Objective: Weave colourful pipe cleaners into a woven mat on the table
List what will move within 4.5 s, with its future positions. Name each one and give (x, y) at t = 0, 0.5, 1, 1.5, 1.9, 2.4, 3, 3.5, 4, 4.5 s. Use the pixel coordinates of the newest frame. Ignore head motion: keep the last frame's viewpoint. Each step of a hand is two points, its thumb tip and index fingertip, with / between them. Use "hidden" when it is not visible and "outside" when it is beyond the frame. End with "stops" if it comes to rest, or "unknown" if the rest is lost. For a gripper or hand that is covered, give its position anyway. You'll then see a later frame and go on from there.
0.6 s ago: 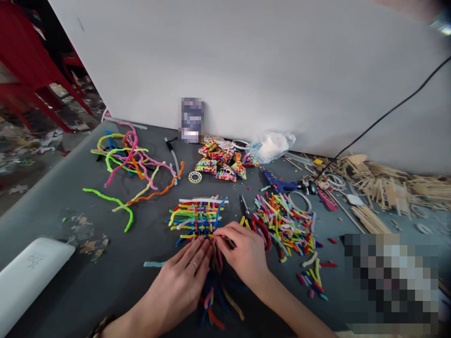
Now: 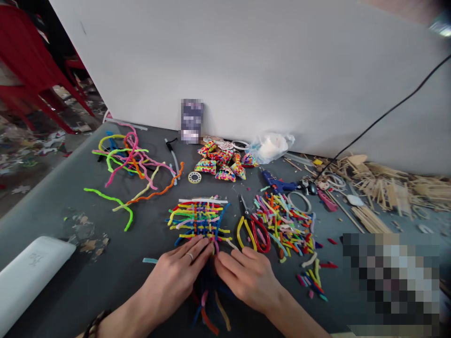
pale yellow pipe cleaner: (222, 310) (216, 312) (220, 241) (220, 224) (214, 227) (208, 217) (202, 216) stops
blue pipe cleaner: hidden hidden hidden hidden hidden hidden hidden (208, 293) (208, 293) (210, 274)
left hand: (188, 263)/(215, 248) (190, 261)/(211, 250) (196, 265)/(213, 248) (205, 270)/(222, 250) (204, 271)/(219, 249) (205, 272)/(218, 249) (206, 272)/(217, 248) (188, 261)/(209, 247) (185, 258)/(207, 243) (184, 263)/(208, 244)
right hand: (219, 260)/(219, 265) (211, 265)/(213, 269) (218, 244)/(216, 243) (216, 230)/(219, 232) (213, 229)/(215, 229) (212, 221)/(210, 220) (214, 231)/(212, 233) (213, 236)/(210, 237) (217, 256)/(210, 258) (215, 244)/(210, 246)

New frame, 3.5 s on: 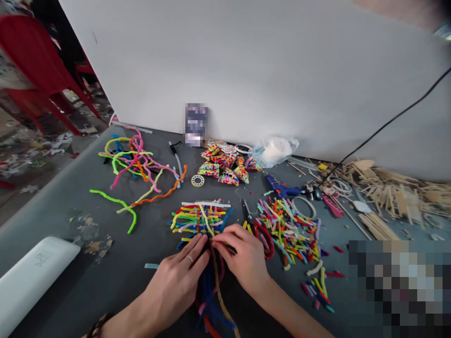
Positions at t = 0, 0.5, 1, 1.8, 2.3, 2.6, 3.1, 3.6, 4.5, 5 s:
blue pipe cleaner: (209, 296) (209, 296) (212, 279) (202, 228) (199, 215) (206, 215) (197, 215) stops
lilac pipe cleaner: hidden hidden hidden hidden hidden hidden (202, 299) (200, 296) (196, 289) (204, 280)
left hand: (190, 265)/(211, 251) (187, 262)/(209, 247) (186, 267)/(211, 248) (198, 270)/(212, 248) (193, 269)/(211, 249) (190, 264)/(205, 252) (187, 263)/(205, 245) (186, 269)/(205, 248) (180, 259)/(200, 263) (187, 263)/(204, 253)
right hand: (216, 241)/(213, 241) (219, 261)/(212, 263) (218, 249)/(213, 250) (208, 231)/(210, 231) (212, 238)/(211, 239) (210, 236)/(207, 238) (213, 257)/(214, 262) (209, 285)/(207, 270) (213, 256)/(211, 261) (212, 251)/(209, 255)

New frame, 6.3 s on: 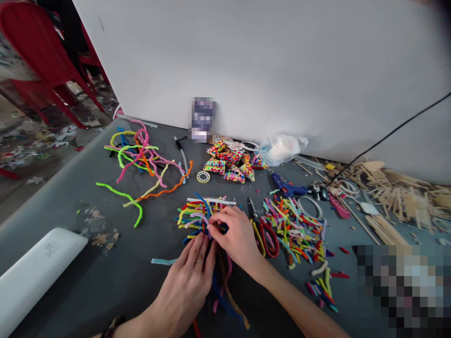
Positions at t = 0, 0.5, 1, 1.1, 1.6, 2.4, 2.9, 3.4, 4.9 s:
lilac pipe cleaner: (215, 217) (209, 215) (201, 216) stops
orange pipe cleaner: (196, 328) (196, 328) (196, 328) (196, 328) (203, 294) (207, 295) (224, 234) (217, 212) (201, 215)
left hand: (202, 270)/(214, 244) (207, 275)/(214, 248) (200, 266)/(211, 255) (194, 251)/(204, 248) (187, 241)/(202, 237) (184, 246)/(202, 246) (187, 249)/(199, 246) (187, 252)/(203, 241) (207, 255)/(221, 252)
right hand: (211, 224)/(210, 225) (211, 232)/(211, 234) (207, 243)/(204, 243) (208, 244)/(203, 243) (209, 248)/(207, 253) (209, 248)/(205, 253) (206, 229)/(203, 228) (205, 228)/(209, 226) (230, 273)/(212, 265)

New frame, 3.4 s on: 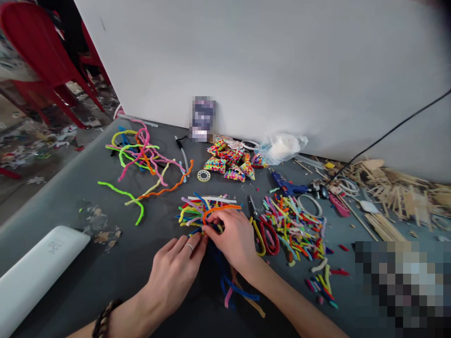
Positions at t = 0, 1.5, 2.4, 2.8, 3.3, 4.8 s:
orange pipe cleaner: (218, 209) (202, 213) stops
white pipe cleaner: hidden (240, 247) (240, 247) (243, 251) (231, 255) (210, 239)
left hand: (188, 249)/(204, 238) (208, 252)/(222, 249) (218, 279)/(237, 265) (223, 284)/(236, 263) (227, 296)/(233, 266) (226, 290)/(232, 255)
right hand: (206, 226)/(209, 224) (231, 270)/(213, 262) (259, 266)/(252, 253) (256, 266)/(253, 264) (248, 255)/(244, 258) (240, 250)/(228, 241)

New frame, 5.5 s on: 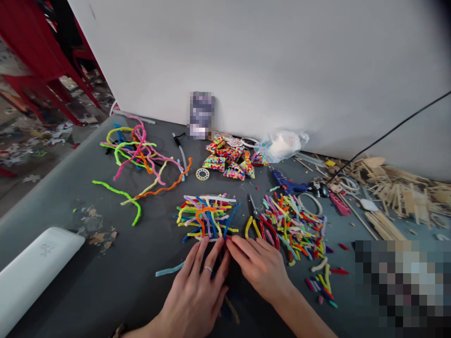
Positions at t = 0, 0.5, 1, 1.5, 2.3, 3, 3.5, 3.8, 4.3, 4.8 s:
blue pipe cleaner: (231, 218) (231, 218) (231, 218) (227, 217) (243, 261) (237, 273) (248, 285) (243, 238) (246, 237) (246, 235)
right hand: (240, 248)/(227, 240) (239, 249)/(227, 241) (234, 226)/(233, 221) (227, 224)/(229, 216) (233, 246)/(226, 243) (237, 257)/(227, 247) (241, 255)/(229, 252) (237, 242)/(230, 242) (234, 238)/(233, 243) (233, 239)/(231, 241)

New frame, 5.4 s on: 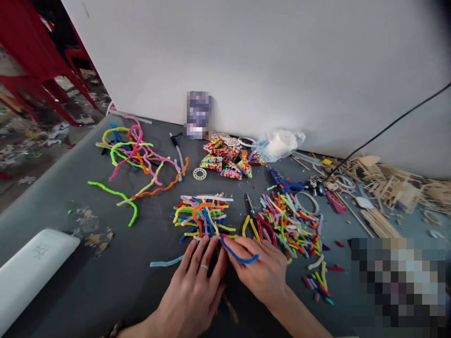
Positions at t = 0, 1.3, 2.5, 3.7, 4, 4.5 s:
blue pipe cleaner: (237, 257) hidden (238, 296) stops
pale yellow pipe cleaner: (214, 223) (214, 223) (218, 227) (228, 265) (224, 278) (225, 276)
right hand: (231, 244)/(225, 240) (236, 264)/(228, 260) (223, 228)/(215, 221) (227, 242)/(220, 248) (226, 252)/(219, 254) (233, 259)/(223, 256)

